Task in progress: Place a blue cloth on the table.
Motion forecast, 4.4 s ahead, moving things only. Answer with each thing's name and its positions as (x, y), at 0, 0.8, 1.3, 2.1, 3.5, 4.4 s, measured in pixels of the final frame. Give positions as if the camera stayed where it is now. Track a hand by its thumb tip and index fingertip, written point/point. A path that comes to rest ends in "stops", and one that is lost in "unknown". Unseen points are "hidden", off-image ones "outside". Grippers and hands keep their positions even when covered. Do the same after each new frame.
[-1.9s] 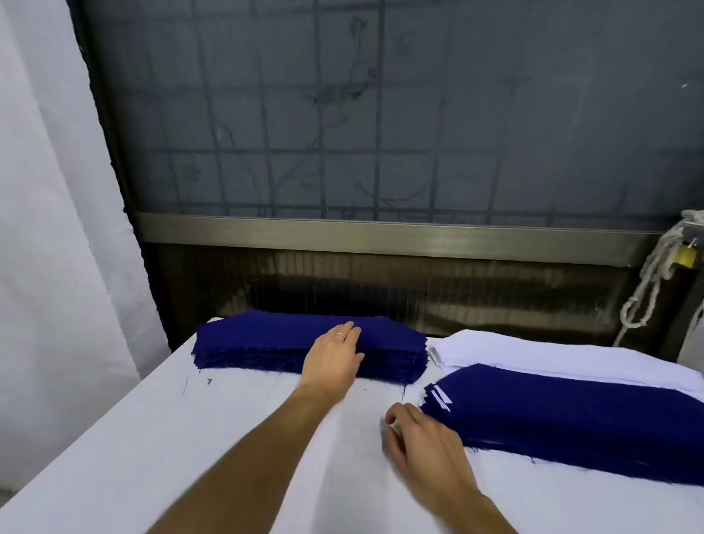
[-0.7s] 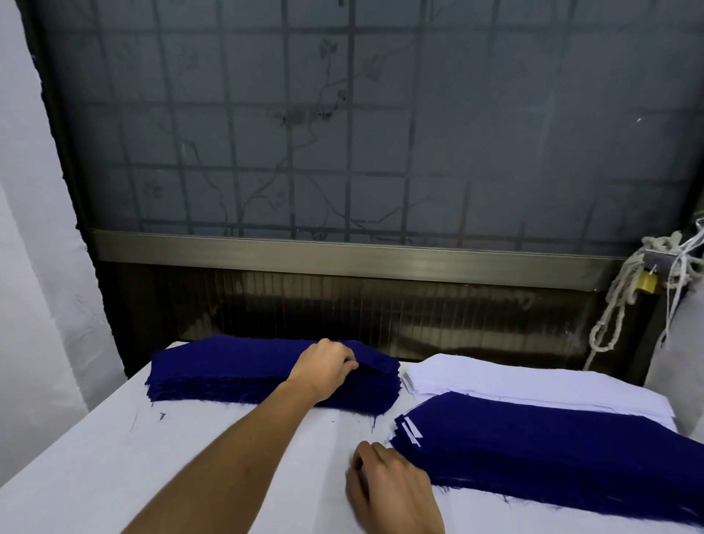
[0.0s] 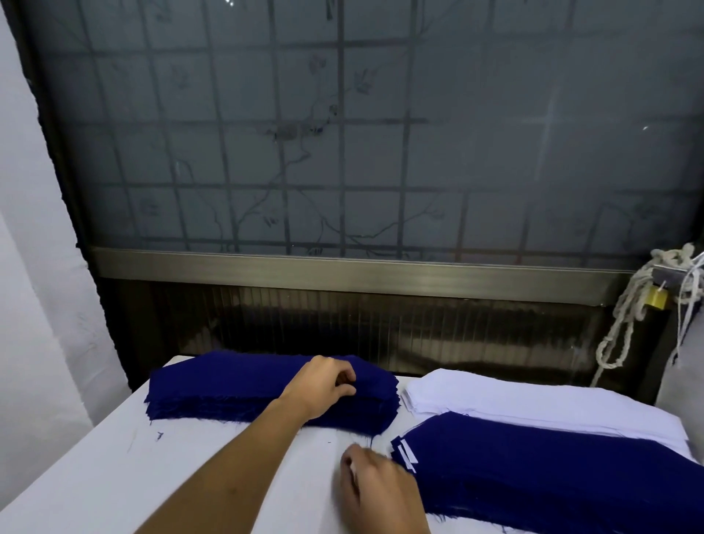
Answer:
dark blue cloth piece: (269, 377) (265, 374) (262, 372) (301, 348) outside outside
left hand: (353, 389)/(356, 381) (343, 375)/(343, 374) (346, 370)/(348, 365) (189, 330)/(195, 329) (157, 531)/outside (220, 492)/(209, 506)
right hand: (350, 446)/(347, 450) (359, 378)/(362, 359) (367, 361)/(364, 358) (416, 351)/(404, 339) outside (461, 520)/outside

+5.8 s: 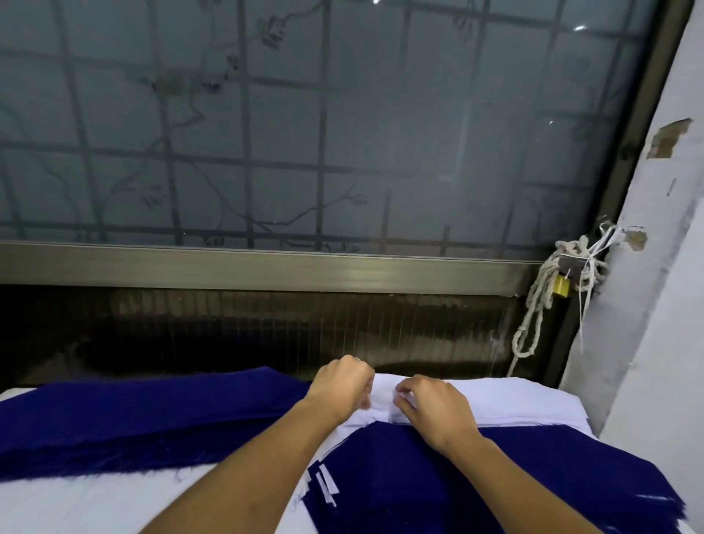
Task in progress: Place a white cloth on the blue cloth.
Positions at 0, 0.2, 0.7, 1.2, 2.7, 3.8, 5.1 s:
white cloth piece: (468, 400) (465, 399) (456, 391) (338, 341) outside outside outside
left hand: (366, 392)/(366, 390) (365, 384)/(368, 384) (379, 343)/(378, 344) (217, 301)/(227, 303) outside outside outside
right hand: (392, 392)/(393, 384) (392, 388)/(390, 385) (428, 376)/(417, 363) (442, 374)/(425, 349) outside outside outside

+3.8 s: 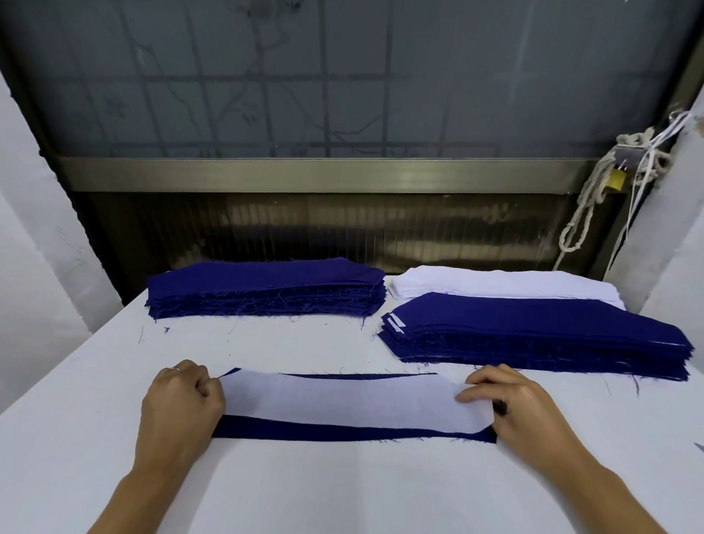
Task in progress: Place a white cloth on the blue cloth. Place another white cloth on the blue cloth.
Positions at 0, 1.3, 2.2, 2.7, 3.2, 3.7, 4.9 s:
white cloth piece: (352, 402) (367, 407) (454, 341) stops
white cloth piece: (506, 285) (506, 285) (506, 285) (506, 285) (520, 273) (500, 267) (359, 328)
left hand: (196, 394)/(193, 410) (271, 413)/(281, 408) (369, 308)/(370, 307) (428, 280)/(424, 281) (434, 274)/(432, 279) (428, 243)/(424, 243) (216, 319)/(225, 314)
right hand: (498, 415)/(458, 405) (521, 415)/(494, 413) (476, 333)/(464, 329) (465, 279)/(465, 271) (454, 282)/(458, 277) (495, 265)/(492, 258) (501, 342)/(485, 326)

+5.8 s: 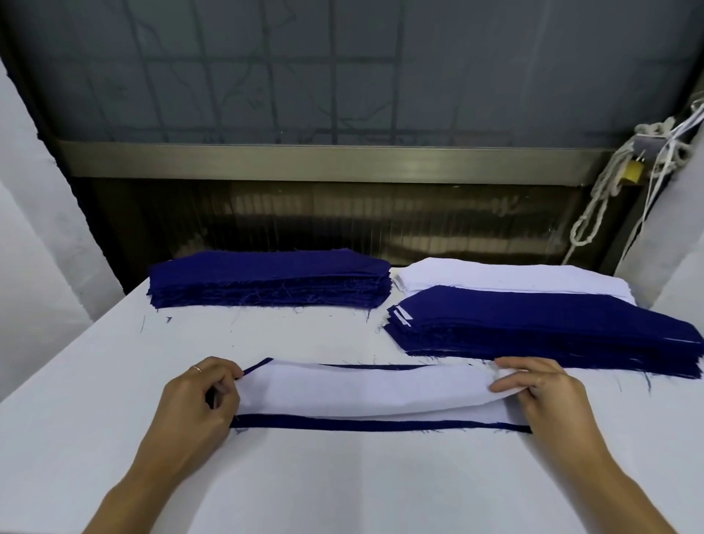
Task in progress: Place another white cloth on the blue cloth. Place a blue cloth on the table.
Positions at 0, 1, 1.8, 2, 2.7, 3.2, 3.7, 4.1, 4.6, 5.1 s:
white cloth piece: (372, 391) (372, 396) (364, 405) stops
dark blue cloth piece: (271, 265) (271, 265) (271, 265) (271, 265) (265, 261) (263, 257) (281, 259) (294, 254) (298, 263) (337, 300)
left hand: (221, 398)/(223, 408) (329, 396)/(341, 380) (289, 284)/(290, 262) (286, 275)/(291, 261) (292, 260)/(278, 258) (302, 256)/(300, 249) (244, 265)/(255, 257) (181, 254)/(197, 245) (196, 236)/(204, 225) (227, 253)/(230, 247)
right hand: (531, 393)/(493, 391) (483, 405)/(467, 401) (413, 304)/(401, 307) (380, 276)/(369, 279) (345, 255)/(346, 259) (336, 245)/(335, 247) (378, 252)/(373, 246) (386, 236)/(381, 238) (395, 245)/(390, 237) (454, 280)/(446, 255)

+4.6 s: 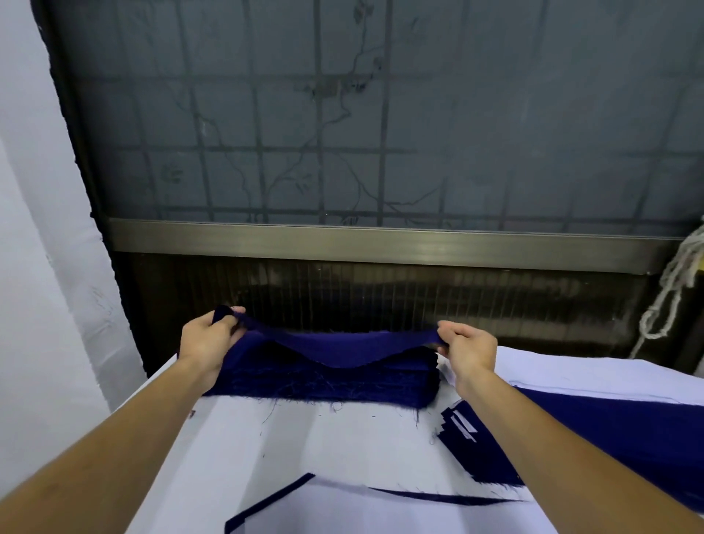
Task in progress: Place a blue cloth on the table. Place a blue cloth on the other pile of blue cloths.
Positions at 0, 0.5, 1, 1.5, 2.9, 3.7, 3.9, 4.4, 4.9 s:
dark blue cloth piece: (336, 349) (388, 405) (435, 512) outside outside (512, 450) (569, 417) (595, 427) (612, 432)
left hand: (232, 320)/(242, 307) (268, 347)/(271, 339) (279, 470)/(266, 443) (257, 495)/(261, 486) (275, 499)/(275, 517) (378, 413)/(390, 407) (454, 366)/(471, 368) (473, 391)/(495, 398) (452, 365)/(453, 367)
right hand: (445, 334)/(439, 325) (531, 391)/(519, 360) (644, 510)/(632, 477) outside/(626, 528) outside outside outside outside outside/(689, 394)

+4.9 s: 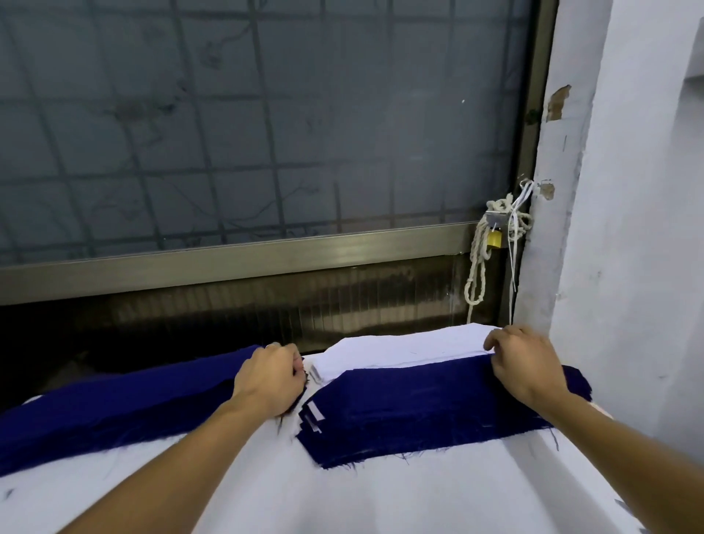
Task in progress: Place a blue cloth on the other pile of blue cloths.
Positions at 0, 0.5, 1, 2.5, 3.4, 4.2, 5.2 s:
dark blue cloth piece: (143, 392) (143, 392) (161, 379) (170, 372) (200, 398) outside outside
left hand: (300, 365)/(301, 366) (179, 371)/(182, 363) (184, 373)/(176, 365) (112, 388)/(114, 380) (50, 380)/(74, 392) outside outside
right hand: (498, 349)/(485, 344) (330, 344)/(323, 344) (243, 347)/(246, 343) (265, 333)/(264, 335) (362, 340)/(348, 329) (446, 481)/(428, 475) (444, 486)/(433, 485)

